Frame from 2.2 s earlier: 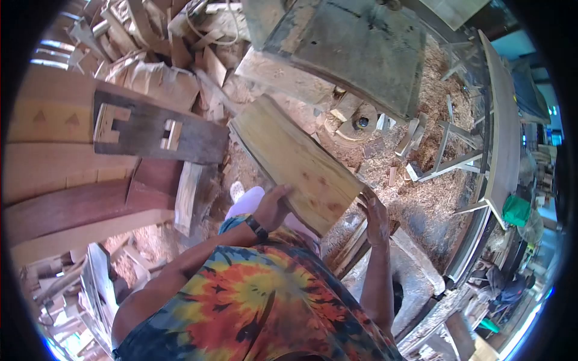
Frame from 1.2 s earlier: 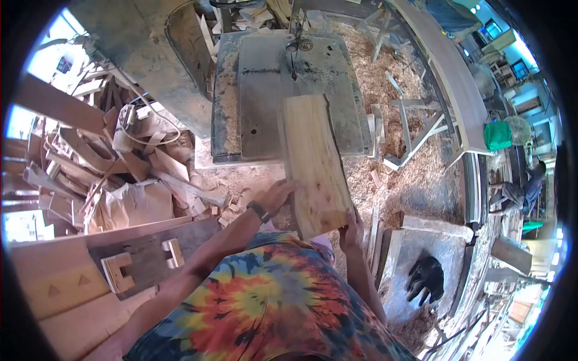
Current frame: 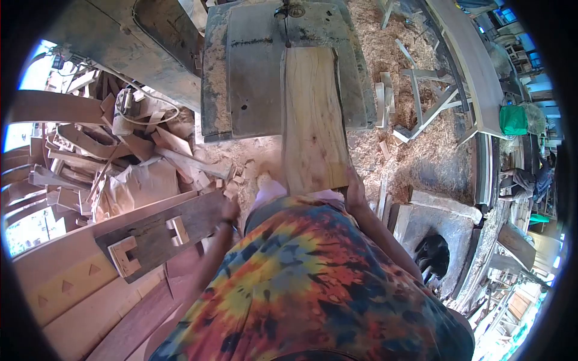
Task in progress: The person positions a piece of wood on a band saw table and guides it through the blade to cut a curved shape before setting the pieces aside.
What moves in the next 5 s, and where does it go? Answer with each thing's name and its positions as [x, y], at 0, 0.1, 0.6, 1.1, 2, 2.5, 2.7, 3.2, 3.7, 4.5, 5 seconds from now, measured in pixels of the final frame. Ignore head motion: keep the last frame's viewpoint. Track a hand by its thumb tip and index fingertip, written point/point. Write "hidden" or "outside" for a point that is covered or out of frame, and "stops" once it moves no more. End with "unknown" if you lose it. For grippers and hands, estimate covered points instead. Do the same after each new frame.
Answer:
light wooden plank with bark edges: [313, 119] [314, 118] [312, 118] [313, 115] [325, 115] [328, 115] [330, 116] [324, 117] [320, 114] [310, 97] [309, 88]
left hand: [239, 197]/[237, 191] [252, 221]/[250, 214] [270, 245]/[269, 240] [273, 239]/[272, 235] [127, 123]/[128, 125] [85, 55]/[75, 59] [96, 58]/[91, 56] [86, 58]/[87, 57] [238, 147]/[239, 129] [283, 141]/[279, 124] [281, 130]/[277, 114]
right hand: [350, 164]/[338, 160] [349, 164]/[339, 161] [348, 161]/[340, 156] [348, 162]/[339, 154] [367, 150]/[354, 147] [368, 152]/[355, 144] [363, 161]/[358, 150] [358, 157]/[356, 146] [355, 156]/[354, 143] [343, 138]/[348, 119] [341, 127]/[344, 112]

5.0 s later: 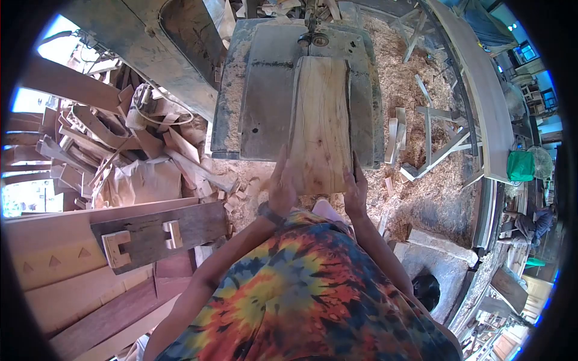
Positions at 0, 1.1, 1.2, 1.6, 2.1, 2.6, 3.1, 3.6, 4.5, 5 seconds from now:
left hand: [287, 161]/[285, 143] [290, 157]/[287, 140] [290, 156]/[287, 140] [292, 155]/[290, 139] [292, 155]/[288, 139] [292, 154]/[287, 139] [295, 155]/[290, 140] stops
right hand: [347, 166]/[352, 150] [349, 161]/[354, 146] [349, 161]/[354, 146] [349, 160]/[355, 145] [349, 160]/[354, 145] [351, 159]/[355, 146] [354, 157]/[357, 145] [356, 157]/[359, 144] stops

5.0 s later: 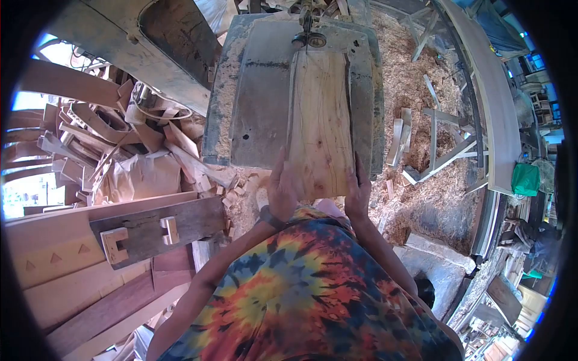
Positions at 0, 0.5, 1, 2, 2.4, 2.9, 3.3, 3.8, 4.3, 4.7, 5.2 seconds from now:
left hand: [287, 164]/[284, 150] [288, 162]/[284, 144] [288, 159]/[284, 144] [288, 157]/[284, 140] [287, 156]/[284, 139] [288, 153]/[284, 137] [284, 158]/[279, 141] [283, 152]/[281, 136] stops
right hand: [351, 167]/[356, 152] [350, 165]/[355, 150] [351, 164]/[356, 149] [351, 160]/[356, 146] [351, 159]/[355, 144] [350, 157]/[354, 142] [348, 161]/[352, 146] [346, 157]/[352, 144] stops

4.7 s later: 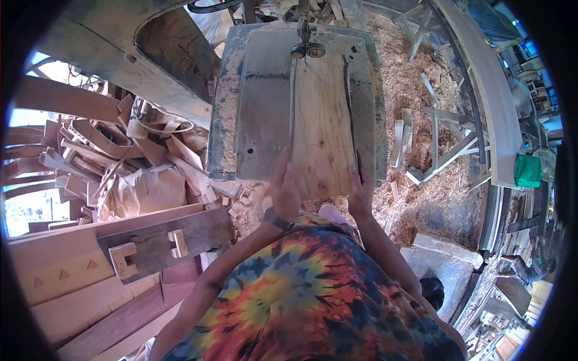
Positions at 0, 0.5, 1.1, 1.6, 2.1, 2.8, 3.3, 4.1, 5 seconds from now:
light wooden plank with bark edges: [322, 123] [323, 121] [324, 119] [325, 119] [327, 117] [327, 116] [328, 114] stops
left hand: [291, 163]/[287, 148] [292, 163]/[287, 149] [292, 159]/[289, 144] [296, 162]/[291, 147] [299, 160]/[293, 145] [300, 159]/[294, 146] [302, 158]/[296, 143] [307, 158]/[300, 143] [312, 158]/[306, 143]
right hand: [352, 164]/[356, 150] [353, 163]/[357, 149] [355, 160]/[358, 146] [358, 161]/[361, 147] [359, 159]/[362, 144] [361, 156]/[363, 142] [364, 153]/[364, 140] [368, 149]/[367, 138] [371, 147]/[370, 134]

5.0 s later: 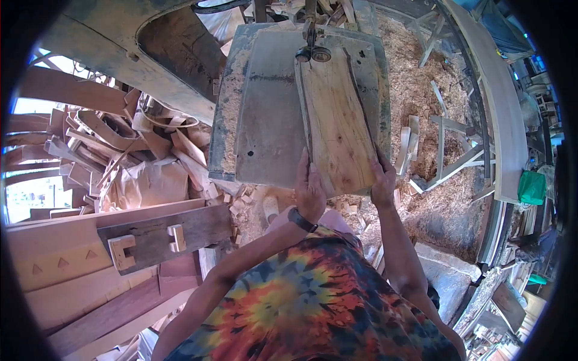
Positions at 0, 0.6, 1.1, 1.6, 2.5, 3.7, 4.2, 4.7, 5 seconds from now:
light wooden plank with bark edges: [335, 119] [336, 118] [337, 117] [337, 116] [337, 114] [339, 110] stops
left hand: [312, 164]/[307, 149] [316, 162]/[309, 146] [316, 161]/[308, 145] [320, 160]/[311, 145] [319, 157]/[310, 143] [320, 153]/[311, 139] stops
right hand: [373, 156]/[374, 143] [376, 152]/[375, 140] [377, 150]/[375, 138] [378, 147]/[376, 137] [378, 144]/[376, 133] [378, 141]/[376, 130] stops

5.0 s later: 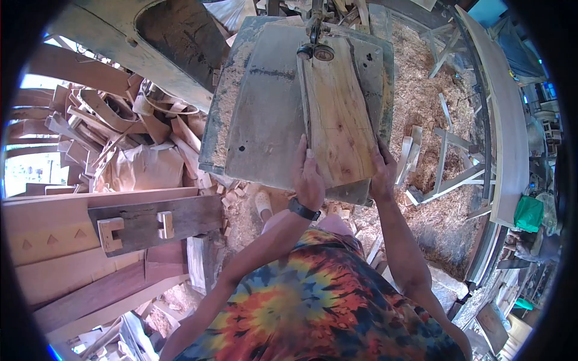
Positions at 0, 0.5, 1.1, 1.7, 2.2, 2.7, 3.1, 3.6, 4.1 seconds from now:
light wooden plank with bark edges: [336, 108] [336, 107] [336, 104] [335, 110] [332, 105] [331, 104] [331, 101] stops
left hand: [309, 152]/[304, 136] [306, 146]/[303, 131] [304, 142]/[304, 128] [304, 150]/[303, 135] [298, 140]/[297, 127] [298, 137]/[299, 127] [297, 135]/[298, 124] [296, 134]/[298, 121] [295, 131]/[298, 119]
right hand: [375, 145]/[374, 134] [375, 142]/[374, 132] [373, 140]/[372, 130] [373, 147]/[372, 135] [367, 142]/[367, 131] [368, 142]/[368, 131] [368, 140]/[369, 130] stops

